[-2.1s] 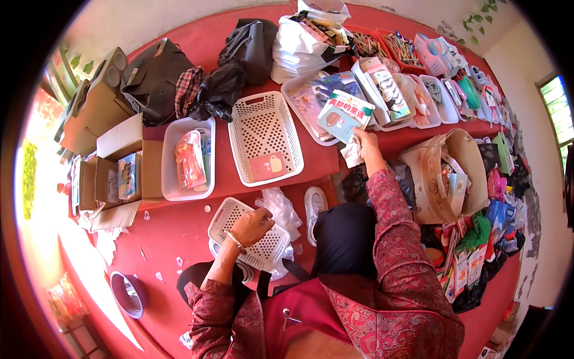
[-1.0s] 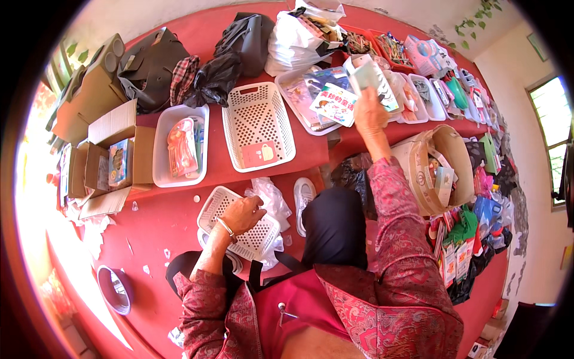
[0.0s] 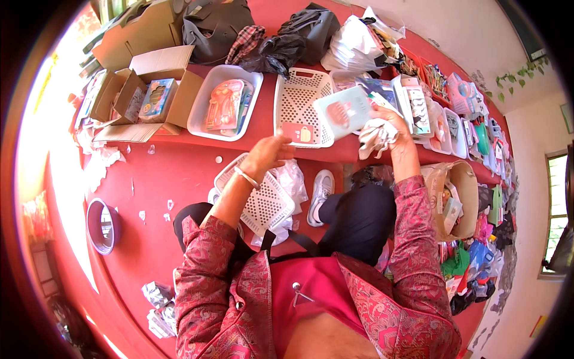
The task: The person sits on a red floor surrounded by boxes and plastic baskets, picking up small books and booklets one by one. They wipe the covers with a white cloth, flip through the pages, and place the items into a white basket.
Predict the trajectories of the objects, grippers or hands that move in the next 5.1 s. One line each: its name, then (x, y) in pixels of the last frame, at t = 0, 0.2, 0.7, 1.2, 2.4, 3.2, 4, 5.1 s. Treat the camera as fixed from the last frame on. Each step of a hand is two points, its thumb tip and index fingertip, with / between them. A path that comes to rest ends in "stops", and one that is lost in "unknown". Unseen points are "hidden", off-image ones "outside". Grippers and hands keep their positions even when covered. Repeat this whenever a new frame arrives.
light blue Milk Tea notebook: (343, 112) (303, 150) (282, 158) (273, 129) (289, 151) (249, 131) (264, 141) (253, 135)
white wiping cloth: (377, 137) (348, 147) (326, 148) (281, 134) (319, 144) (317, 141) (273, 119) (283, 127)
left hand: (277, 133)/(288, 145) (254, 121)/(290, 140) (251, 132)/(294, 136) (245, 131)/(279, 131) (268, 137)/(288, 140) (216, 120)/(235, 114) (235, 123)/(256, 119) (212, 117)/(264, 103)
right hand: (371, 111)/(364, 109) (328, 125)/(320, 124) (301, 125)/(296, 131) (261, 161)/(254, 152) (295, 125)/(293, 127) (312, 110)/(298, 118) (281, 125)/(277, 118) (292, 132)/(291, 124)

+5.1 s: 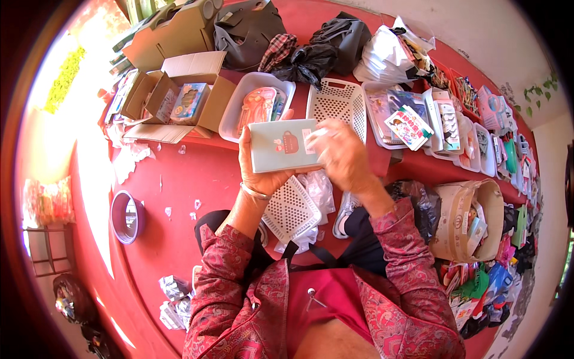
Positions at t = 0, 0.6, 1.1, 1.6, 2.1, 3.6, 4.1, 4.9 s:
light blue Milk Tea notebook: (284, 145) (314, 170) (329, 138) (313, 151) (288, 132) (291, 153) (292, 166) (316, 170)
white wiping cloth: (315, 139) (304, 149) (295, 156) (289, 148) (325, 161) (303, 148) (290, 139) (286, 163)
left hand: (245, 124)/(297, 114) (289, 160)/(317, 139) (301, 161)/(304, 143) (276, 138)/(299, 137) (250, 130)/(274, 121) (305, 159)/(306, 152) (284, 141)/(296, 137) (307, 177)/(310, 151)
right hand: (324, 145)/(323, 137) (334, 119)/(332, 119) (300, 148)/(295, 141) (291, 147)/(291, 141) (320, 149)/(317, 153) (315, 138)/(313, 128) (300, 144)/(300, 135) (292, 158)/(290, 151)

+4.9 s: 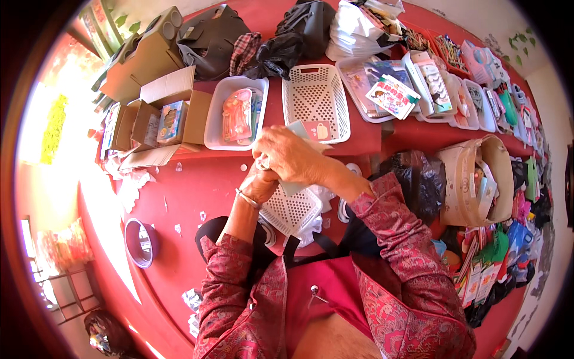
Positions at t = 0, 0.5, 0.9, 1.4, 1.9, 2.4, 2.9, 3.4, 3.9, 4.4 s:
light blue Milk Tea notebook: (294, 162) (285, 155) (245, 129) (274, 139) (280, 138) (276, 140) (277, 142) (294, 151) (297, 154) (291, 154)
white wiping cloth: (261, 162) (285, 124) (311, 159) (318, 141) (330, 116) (331, 98) (316, 153) (318, 148) (321, 153) (325, 152)
left hand: (286, 171)/(285, 145) (280, 162)/(278, 138) (246, 137)/(242, 127) (270, 158)/(269, 135) (280, 149)/(276, 140) (277, 150)/(272, 141) (283, 148)/(277, 137) (284, 160)/(302, 143) (289, 166)/(314, 154) (284, 164)/(312, 151)
right hand: (266, 156)/(262, 149) (285, 123)/(286, 120) (290, 125)/(288, 129) (306, 132)/(309, 128) (315, 103)/(317, 95) (333, 89)/(338, 81) (293, 108)/(289, 124) (294, 116)/(300, 129) (292, 120)/(298, 136) (298, 117)/(299, 130)

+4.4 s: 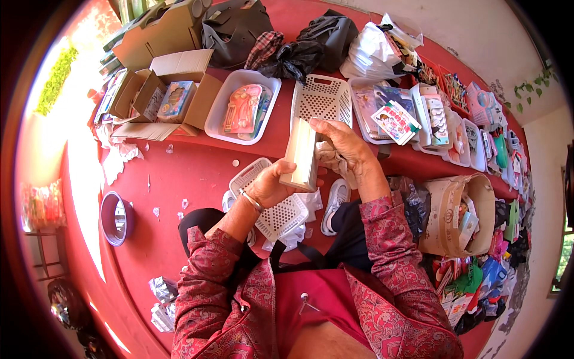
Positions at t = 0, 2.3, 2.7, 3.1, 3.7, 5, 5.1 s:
light blue Milk Tea notebook: (300, 154) (273, 143) (275, 136) (274, 144) (281, 144) (246, 129) (252, 129)
white wiping cloth: (333, 160) (288, 131) (323, 108) (300, 129) (293, 107) (287, 146) (325, 105)
left hand: (293, 162)/(318, 156) (279, 144)/(279, 135) (266, 140)/(266, 132) (275, 143)/(279, 135) (266, 143)/(267, 136) (239, 119)/(253, 115) (239, 122)/(253, 115)
right hand: (315, 120)/(312, 134) (311, 116)/(308, 111) (350, 96)/(341, 95) (319, 107)/(314, 99) (307, 106)/(302, 115) (306, 144)/(296, 129) (325, 121)/(326, 109)

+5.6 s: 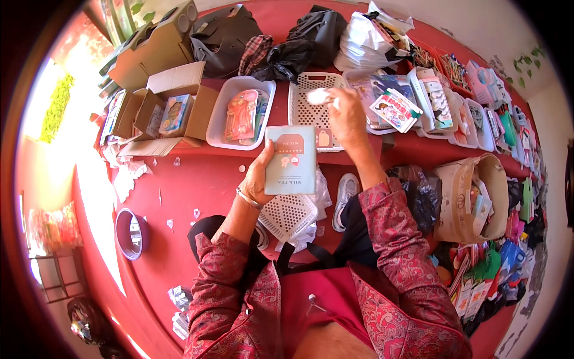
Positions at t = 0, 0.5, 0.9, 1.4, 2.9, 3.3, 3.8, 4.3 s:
light blue Milk Tea notebook: (291, 160) (305, 170) (325, 99) (276, 128) (313, 115) stops
white wiping cloth: (320, 97) (345, 159) (346, 131) (321, 126) (318, 144) (355, 136) (405, 126) (390, 140)
left hand: (267, 139)/(295, 140) (283, 151)/(301, 157) (267, 141)/(279, 139) (265, 136)/(270, 130) (288, 158)/(295, 157) (292, 159)/(298, 159) (312, 165)/(318, 167) (312, 167)/(317, 170)
right hand: (324, 104)/(325, 91) (319, 148)/(317, 145) (342, 104)/(343, 109) (316, 118)/(311, 126) (316, 131)/(308, 113) (316, 124)/(313, 113) (406, 108)/(398, 110) (393, 123)/(391, 128)

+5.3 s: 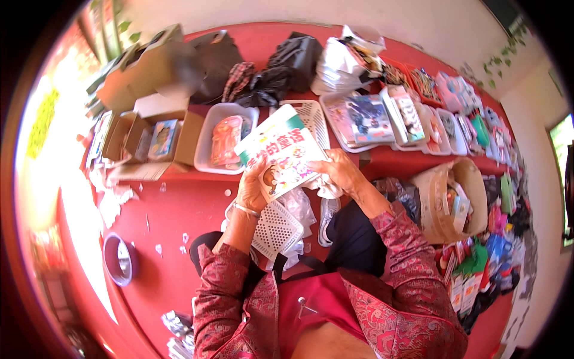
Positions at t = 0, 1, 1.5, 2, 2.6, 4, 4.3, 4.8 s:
green and white fairy tale book: (282, 153) (293, 162) (285, 160) (280, 142) (291, 165) (280, 152) (283, 160) (279, 158)
white wiping cloth: (325, 186) (338, 134) (342, 130) (313, 165) (330, 182) (341, 155) (332, 156) (315, 158)
left hand: (265, 159)/(274, 149) (277, 163)/(284, 156) (268, 162)/(277, 157) (233, 153)/(256, 145) (266, 158)/(275, 157) (267, 166)/(269, 154) (275, 170)/(277, 157) (278, 170)/(276, 155)
right hand: (310, 163)/(308, 168) (337, 119)/(331, 122) (344, 115)/(339, 121) (306, 137)/(299, 135) (307, 146)/(301, 145) (340, 124)/(326, 129) (306, 137)/(309, 129) (306, 148)/(306, 141)

